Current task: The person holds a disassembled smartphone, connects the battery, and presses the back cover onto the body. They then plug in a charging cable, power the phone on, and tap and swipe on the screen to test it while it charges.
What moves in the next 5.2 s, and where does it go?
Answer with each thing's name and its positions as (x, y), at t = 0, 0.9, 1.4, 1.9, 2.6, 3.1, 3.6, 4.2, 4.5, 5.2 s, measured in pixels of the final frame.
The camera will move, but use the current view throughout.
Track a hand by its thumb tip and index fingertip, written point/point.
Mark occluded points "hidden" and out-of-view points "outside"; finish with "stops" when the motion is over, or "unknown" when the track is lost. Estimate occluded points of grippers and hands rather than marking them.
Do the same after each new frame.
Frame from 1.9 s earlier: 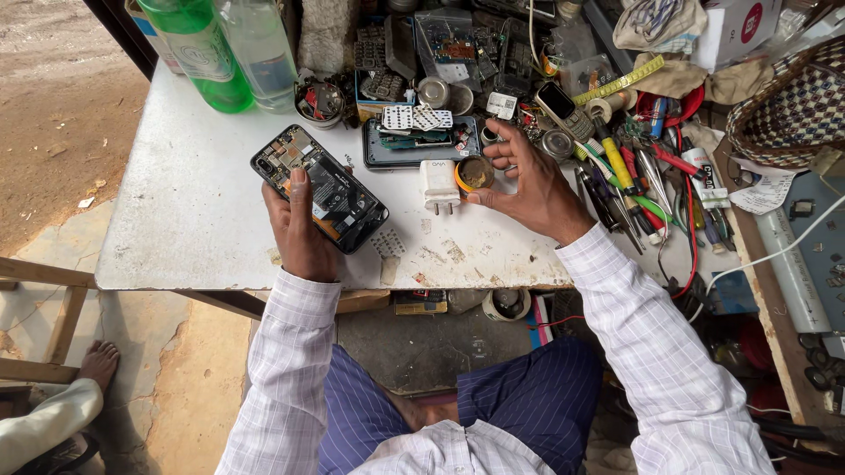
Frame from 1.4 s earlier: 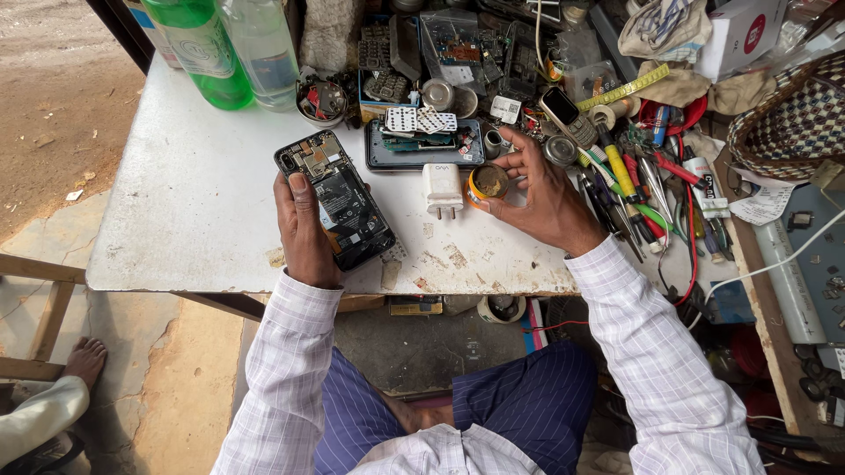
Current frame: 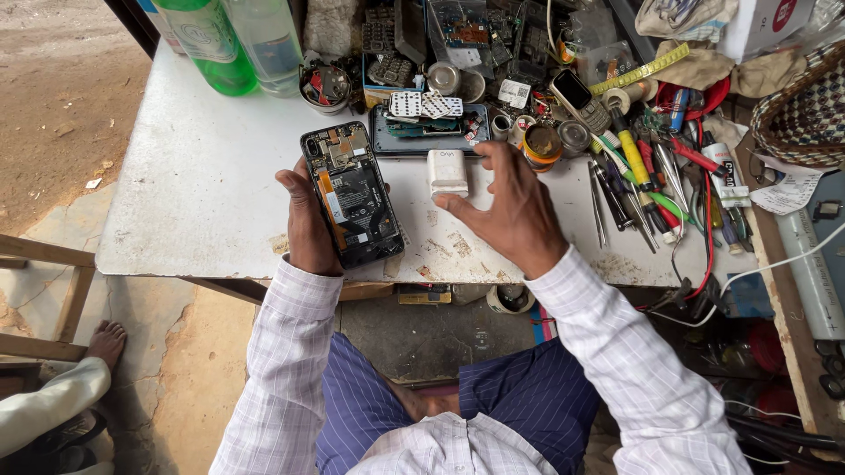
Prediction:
black smartphone with open back: (353, 194) (279, 245) (414, 222) (450, 203) (463, 210) (468, 217) (472, 214) (474, 214) (463, 203) (511, 225)
white charger adapter: (448, 173) (319, 133) stops
metal tweezers: (597, 207) (597, 207) (597, 207) (593, 193) (578, 170) (537, 203) (538, 198) (537, 186) (536, 203) (567, 213)
left hand: (280, 176)/(335, 142) (176, 251)/(251, 190) (343, 189)/(406, 165) (445, 228)/(439, 163) (468, 223)/(451, 158) (467, 232)/(462, 177) (472, 229)/(466, 169) (477, 228)/(471, 162) (465, 208)/(454, 160) (493, 207)/(516, 205)
right hand: (439, 204)/(482, 148) (301, 161)/(327, 121) (520, 232)/(526, 224) (585, 218)/(603, 199) (556, 179)/(565, 155) (500, 219)/(516, 192) (498, 210)/(512, 185) (508, 206)/(512, 185) (551, 206)/(540, 188) (540, 270)/(552, 246)

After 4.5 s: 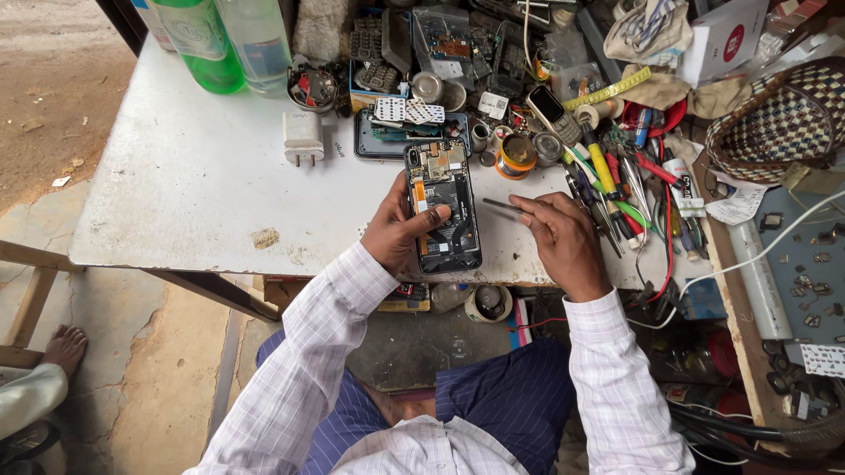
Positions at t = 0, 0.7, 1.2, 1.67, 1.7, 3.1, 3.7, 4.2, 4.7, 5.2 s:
black smartphone with open back: (444, 207) (489, 229) (451, 207) (424, 191) (424, 193) (411, 182) (453, 193) stops
metal tweezers: (512, 208) (539, 217) stops
white charging cable: (706, 277) (706, 277) (706, 277) (692, 275) (695, 274) (757, 218) (696, 225) (698, 227) (699, 232) (702, 233)
left hand: (445, 212)/(436, 166) (472, 211)/(494, 210) (451, 228)/(444, 172) (430, 211)/(414, 168) (430, 212)/(414, 169) (421, 197)/(431, 189) (460, 208)/(449, 160) (458, 211)/(434, 164) (474, 220)/(432, 169) (471, 227)/(429, 177)
right hand: (527, 213)/(516, 196) (515, 271)/(526, 249) (509, 333)/(528, 312) (582, 312)/(589, 302) (581, 308)/(588, 299) (514, 238)/(495, 221) (510, 242)/(494, 233) (508, 242)/(495, 234) (514, 249)/(499, 245) (508, 250)/(496, 245)

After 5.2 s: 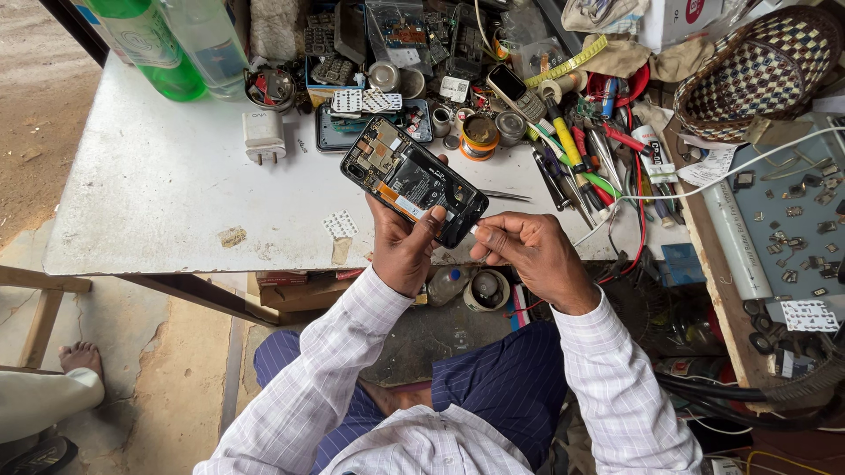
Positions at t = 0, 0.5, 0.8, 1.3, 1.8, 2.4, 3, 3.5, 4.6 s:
black smartphone with open back: (415, 182) (417, 189) (420, 195) (425, 193) (425, 193) (427, 193) (438, 205) (467, 192) (462, 194)
left hand: (440, 212)/(396, 166) (442, 215)/(395, 169) (445, 220)/(396, 171) (450, 219)/(407, 169) (448, 220)/(402, 170) (450, 222)/(406, 172) (470, 264)/(424, 191) (404, 192)/(421, 165) (411, 180)/(427, 170)
right hand: (481, 232)/(471, 229) (492, 247)/(501, 233) (489, 250)/(498, 238) (494, 249)/(504, 239) (488, 254)/(501, 240) (484, 254)/(502, 229) (476, 248)/(466, 228) (511, 222)/(498, 200) (524, 223)/(505, 196)

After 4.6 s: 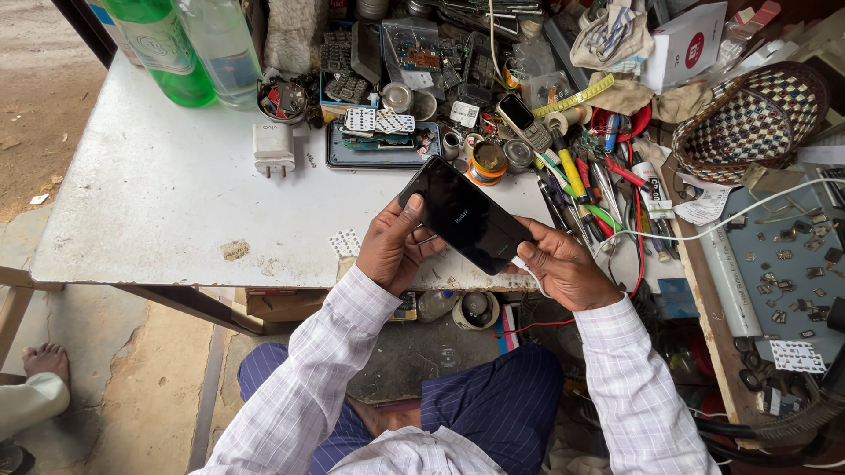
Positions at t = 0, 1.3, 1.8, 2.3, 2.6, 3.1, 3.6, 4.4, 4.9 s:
left hand: (417, 200)/(432, 191) (431, 212)/(436, 198) (430, 209)/(435, 197) (431, 212)/(437, 198) (432, 211)/(437, 198) (424, 208)/(430, 194) (430, 212)/(437, 191) stops
right hand: (524, 249)/(506, 220) (521, 254)/(505, 218) (518, 251)/(502, 217) (520, 252)/(504, 217) (520, 252)/(504, 219) (506, 269)/(489, 230) (490, 243)/(494, 196) (496, 223)/(489, 197) (520, 205)/(490, 193)

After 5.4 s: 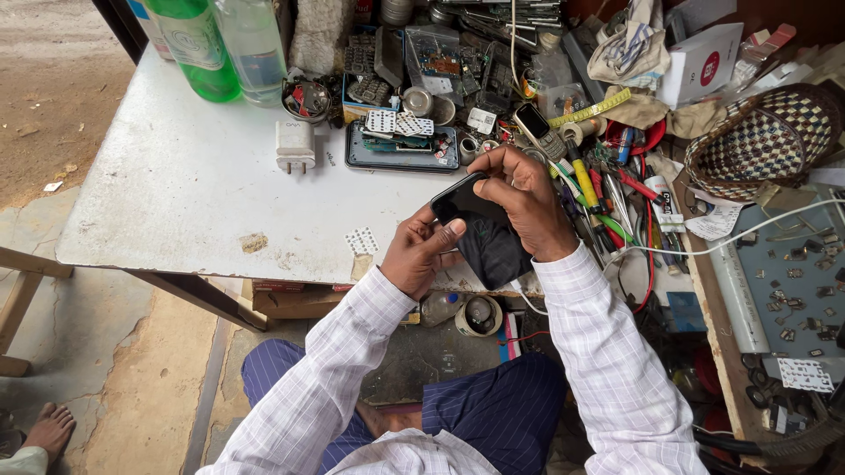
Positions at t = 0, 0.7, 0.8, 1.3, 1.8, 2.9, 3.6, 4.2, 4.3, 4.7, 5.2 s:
right hand: (479, 184)/(471, 170) (485, 183)/(478, 175) (482, 183)/(477, 175) (488, 162)/(476, 171) (529, 165)/(503, 154) (554, 226)/(501, 205) stops

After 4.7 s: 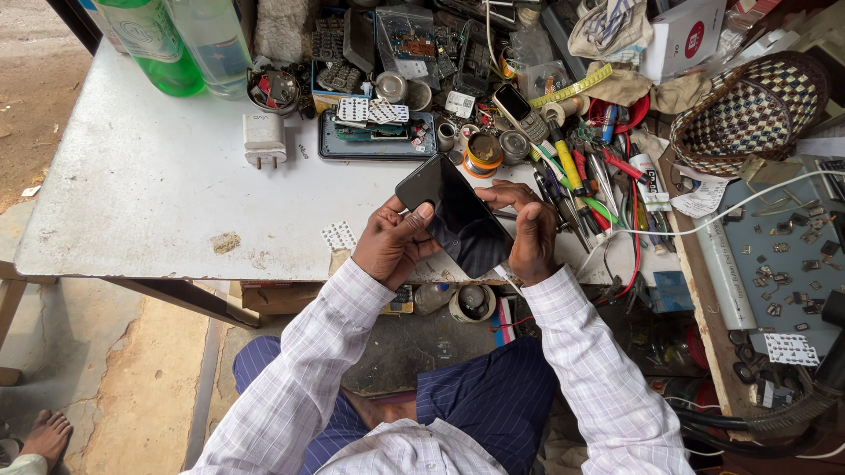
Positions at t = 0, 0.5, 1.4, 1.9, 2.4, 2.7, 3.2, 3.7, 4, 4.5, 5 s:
black smartphone with open back: (454, 215) (453, 216) (453, 216) (454, 217) (455, 216) (454, 215) (458, 218) (482, 247) (482, 251) (474, 255) (462, 244)
left hand: (428, 206)/(435, 193) (427, 205)/(434, 194) (427, 206)/(435, 193) (428, 206)/(435, 195) (428, 206)/(436, 193) (431, 204)/(435, 192) (427, 213)/(436, 191) (457, 262)/(455, 239) (456, 268)/(451, 257) (451, 274)/(448, 261) (444, 225)/(441, 220)
right hand: (540, 210)/(483, 192) (539, 212)/(482, 193) (538, 210)/(482, 195) (538, 210)/(483, 195) (538, 209)/(484, 195) (522, 208)/(488, 188) (482, 247)/(494, 226) (508, 264)/(514, 269) (511, 266)/(515, 272) (513, 265)/(516, 264) (484, 256)/(479, 207)

